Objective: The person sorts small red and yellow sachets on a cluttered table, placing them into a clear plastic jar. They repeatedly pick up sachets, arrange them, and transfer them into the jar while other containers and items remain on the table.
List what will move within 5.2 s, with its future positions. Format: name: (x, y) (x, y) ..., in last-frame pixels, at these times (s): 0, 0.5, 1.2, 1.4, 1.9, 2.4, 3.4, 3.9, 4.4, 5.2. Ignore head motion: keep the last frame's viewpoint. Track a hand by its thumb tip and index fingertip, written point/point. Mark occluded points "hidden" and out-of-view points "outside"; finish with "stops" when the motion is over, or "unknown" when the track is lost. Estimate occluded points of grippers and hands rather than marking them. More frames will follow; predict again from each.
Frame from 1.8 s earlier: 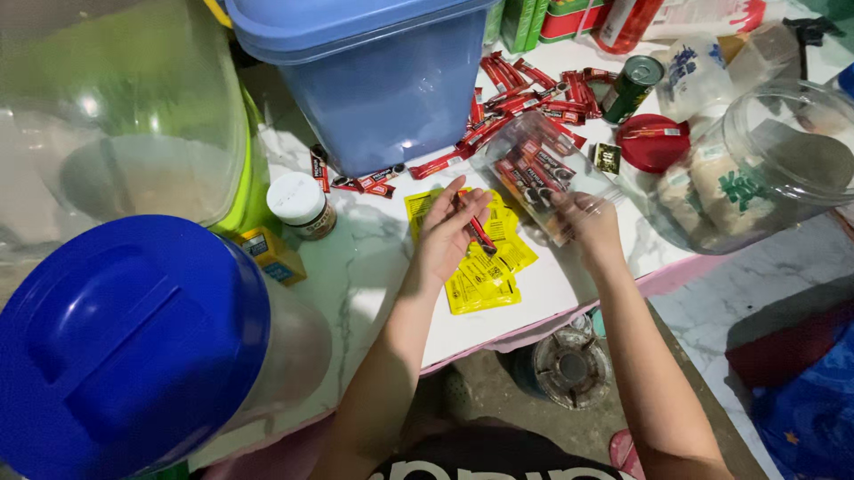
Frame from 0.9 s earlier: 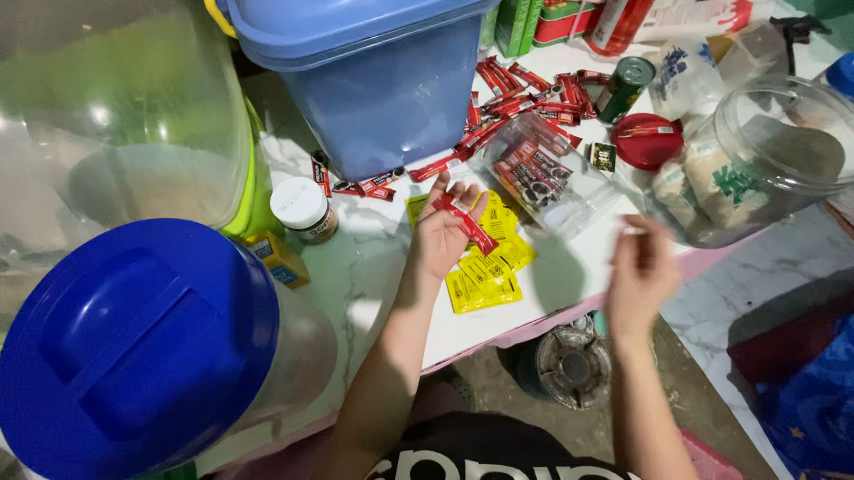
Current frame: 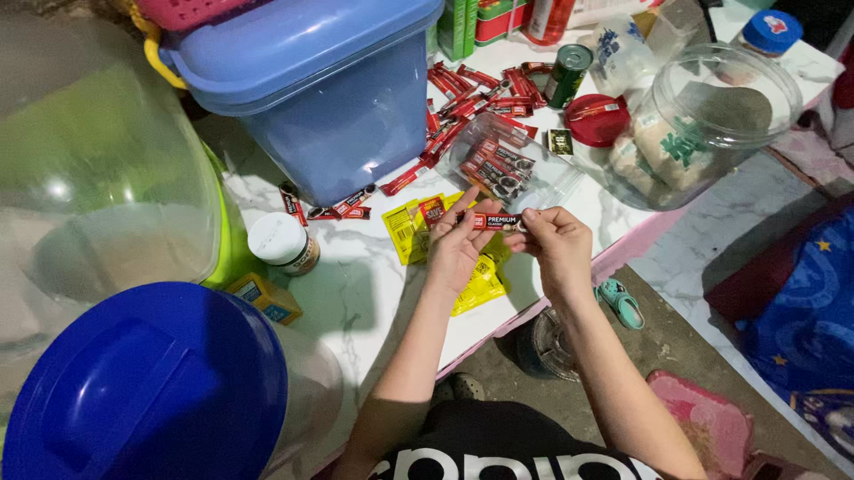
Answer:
red coffee stick sachet: (495, 223) (501, 227) (527, 231) (544, 223) (561, 211) (538, 194) (516, 178) (563, 199) (539, 185) hidden
left hand: (470, 214)/(476, 191) (471, 217)/(481, 195) (482, 221)/(503, 194) (497, 208)/(517, 176) (520, 204)/(518, 148) (523, 207)/(545, 191) (496, 180)/(517, 186) (508, 168)/(531, 162) (431, 135)/(454, 134) (460, 146)/(472, 135)
right hand: (530, 212)/(528, 220) (538, 216)/(532, 227) (584, 221)/(578, 230) (612, 215)/(603, 217) (608, 238)/(611, 186) (562, 262)/(608, 257) (544, 235)/(552, 242) (600, 245)/(603, 233) (569, 214)/(566, 206) (543, 191)/(539, 173)

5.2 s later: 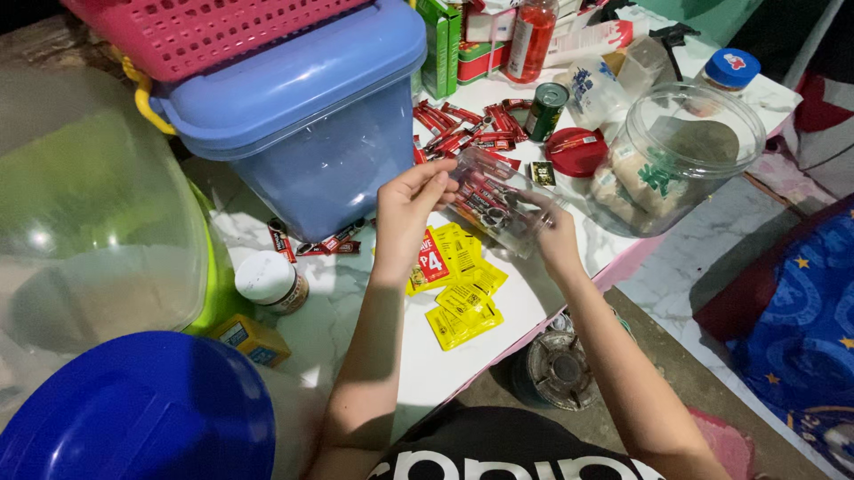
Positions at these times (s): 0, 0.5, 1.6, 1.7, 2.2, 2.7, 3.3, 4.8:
small clear jar of red sachets: (500, 200) (498, 205) (506, 201) (511, 205) (543, 209) stops
bunch of red stick sachets: (447, 133) (447, 133) (447, 133) (447, 133) (447, 133) (462, 140) (458, 146) (343, 263)
left hand: (441, 177)/(452, 166) (460, 204)/(448, 185) (484, 233)/(461, 188) (487, 236)/(472, 192) (443, 205)/(425, 170) (463, 197)/(491, 125) (463, 135)/(467, 125) (442, 270)/(430, 243)
right hand: (525, 214)/(520, 197) (541, 233)/(530, 220) (531, 262)/(533, 243) (528, 261)/(535, 251) (571, 263)/(582, 245) (625, 352)/(657, 325) (636, 340)/(658, 315) (469, 299)/(461, 284)

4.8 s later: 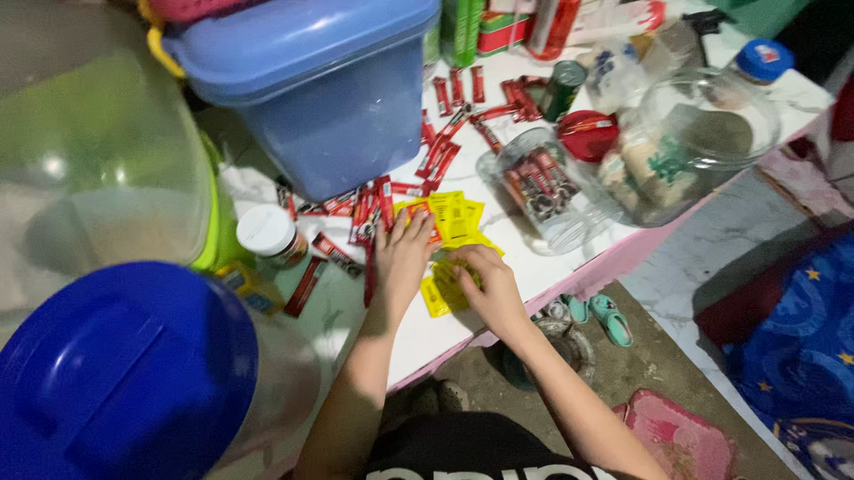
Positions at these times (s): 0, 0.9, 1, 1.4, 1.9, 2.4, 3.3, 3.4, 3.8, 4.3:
large clear plastic jar: hidden hidden hidden outside outside outside hidden outside (383, 203) (637, 286)
yellow sachet with red SAVE label: (420, 223) (390, 196) (409, 191) (384, 204) (302, 249) (302, 249) (302, 249) (302, 249) hidden hidden
left hand: (438, 243)/(429, 216) (389, 220)/(385, 195) (409, 223)/(417, 196) (395, 324)/(396, 313) (304, 360)/(282, 354) outside unknown
right hand: (460, 273)/(454, 256) (461, 260)/(453, 244) (454, 256)/(446, 241) (364, 270)/(360, 249) (337, 285)/(336, 234) (385, 252)/(390, 216) outside (63, 136)/(18, 71) (485, 210)/(510, 137) (615, 332)/(763, 275)

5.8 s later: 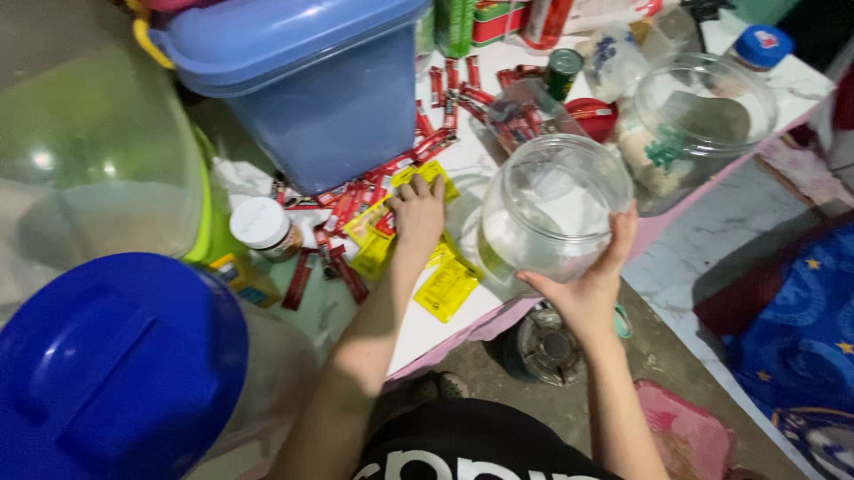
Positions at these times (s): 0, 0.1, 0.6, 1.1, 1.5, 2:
yellow sachet with red SAVE label: (390, 220) (393, 219) (404, 133) (500, 274) (457, 201) (450, 134)
yellow seasoning sachet: (422, 183) (421, 179) (380, 91) (566, 239) (673, 225) (532, 244)
left hand: (435, 202)/(435, 174) (427, 192)/(428, 171) (375, 126)/(372, 131) (513, 242)/(505, 228) (449, 172)/(461, 160) (416, 130)/(423, 102)
right hand: (521, 276)/(625, 212) (520, 277)/(626, 214) (523, 280)/(633, 216) (607, 290)/(632, 249) (705, 228)/(726, 224) (542, 224)/(533, 219)

